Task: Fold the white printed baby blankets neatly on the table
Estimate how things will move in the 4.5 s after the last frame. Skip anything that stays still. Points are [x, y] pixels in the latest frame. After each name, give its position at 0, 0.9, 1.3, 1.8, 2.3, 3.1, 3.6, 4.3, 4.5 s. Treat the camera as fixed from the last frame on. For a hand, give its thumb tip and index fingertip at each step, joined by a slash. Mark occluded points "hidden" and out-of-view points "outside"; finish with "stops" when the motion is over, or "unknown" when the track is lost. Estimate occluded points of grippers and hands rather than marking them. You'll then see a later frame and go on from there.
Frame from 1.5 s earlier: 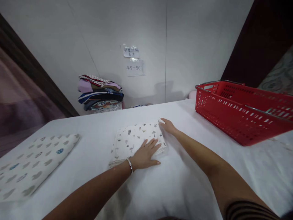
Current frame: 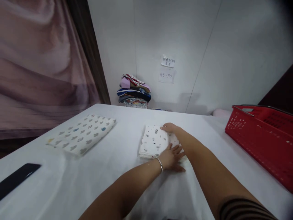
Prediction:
folded white baby blanket with small prints: [160, 142] [160, 142] [160, 142] [160, 142] [160, 142] [167, 143] stops
left hand: [186, 173]/[188, 152] [186, 173]/[187, 151] [186, 174]/[187, 152] [187, 173]/[186, 153] [187, 172]/[188, 152] [142, 152]/[145, 151] [142, 154]/[144, 153] [141, 154]/[144, 153] [142, 153]/[143, 154]
right hand: [160, 129]/[162, 127] [150, 126]/[154, 128] [149, 127]/[150, 125] [151, 132]/[151, 125] [171, 136]/[171, 131] [150, 152]/[149, 154] stops

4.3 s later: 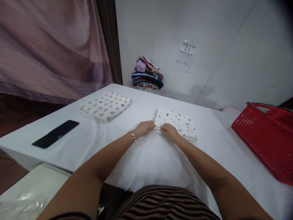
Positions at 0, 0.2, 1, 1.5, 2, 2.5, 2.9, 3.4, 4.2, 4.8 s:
left hand: [154, 128]/[156, 128] [154, 128]/[154, 129] [153, 127]/[153, 128] [156, 128]/[157, 128] [156, 130]/[158, 131] [157, 131]/[158, 131] [157, 131]/[159, 130] [163, 130]/[163, 129] [168, 130]/[166, 132] [167, 131]/[167, 133]
right hand: [161, 130]/[159, 131] [161, 129]/[160, 131] [160, 129]/[161, 131] [159, 131]/[160, 132] [193, 139]/[189, 137] [194, 133]/[197, 139] [194, 136]/[199, 141] [195, 133]/[195, 133] [187, 136]/[187, 138] [189, 137]/[187, 137]

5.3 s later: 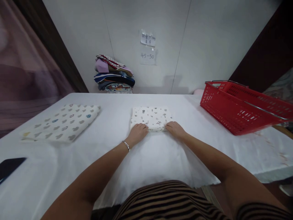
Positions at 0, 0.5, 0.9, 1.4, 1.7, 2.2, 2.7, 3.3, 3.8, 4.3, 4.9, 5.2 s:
folded white baby blanket with small prints: [152, 119] [151, 119] [151, 120] [150, 119] [150, 119] [150, 119] [150, 119] [150, 119] [151, 119] [159, 120] stops
left hand: [147, 131]/[147, 131] [144, 132]/[147, 129] [144, 132]/[146, 130] [143, 128]/[141, 131] [145, 121]/[142, 117] [144, 122]/[141, 117] unknown
right hand: [168, 129]/[165, 128] [170, 130]/[165, 128] [170, 130]/[165, 129] [161, 126]/[161, 122] [159, 124]/[159, 121] [158, 115]/[161, 110] [157, 114]/[160, 109] [164, 110]/[166, 107] [167, 120]/[170, 118] [174, 116]/[176, 113] [143, 131]/[143, 124] [141, 138]/[141, 128]

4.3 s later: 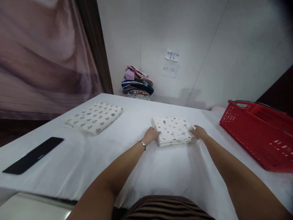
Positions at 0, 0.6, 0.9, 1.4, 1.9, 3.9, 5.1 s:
left hand: [160, 133]/[154, 130] [153, 127]/[153, 128] [151, 122]/[151, 118] [152, 120]/[156, 119] [151, 120]/[154, 117] [161, 129]/[159, 128] [183, 141]/[183, 141]
right hand: [190, 130]/[192, 126] [158, 138]/[158, 131] [155, 144]/[155, 134] [155, 149]/[155, 134] unknown

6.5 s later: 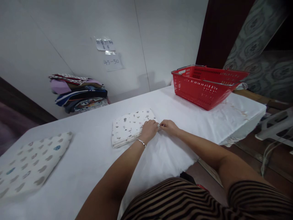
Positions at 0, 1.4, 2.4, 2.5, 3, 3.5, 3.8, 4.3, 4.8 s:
left hand: [157, 127]/[158, 126] [147, 133]/[147, 133] [114, 144]/[119, 143] [114, 144]/[119, 144] [113, 144]/[118, 144] [115, 145]/[118, 145] [116, 145]/[118, 145] [112, 143]/[115, 145] [114, 148]/[117, 147]

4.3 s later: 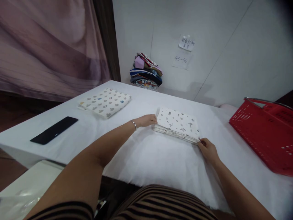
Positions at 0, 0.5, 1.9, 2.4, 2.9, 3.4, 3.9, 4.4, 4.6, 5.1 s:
left hand: [157, 123]/[156, 126] [155, 127]/[156, 128] [154, 128]/[153, 129] [156, 129]/[156, 128] [155, 129]/[157, 127] [156, 129]/[157, 127] [155, 129]/[156, 128] [157, 122]/[155, 123] [160, 115]/[158, 113] [164, 124]/[164, 126]
right hand: [199, 142]/[198, 142] [199, 142]/[199, 142] [199, 142]/[198, 143] [200, 142]/[200, 142] [183, 136]/[180, 133] [166, 131]/[166, 131] [165, 133]/[165, 133] [165, 133]/[164, 134] [165, 133]/[164, 133] [168, 119]/[164, 118]

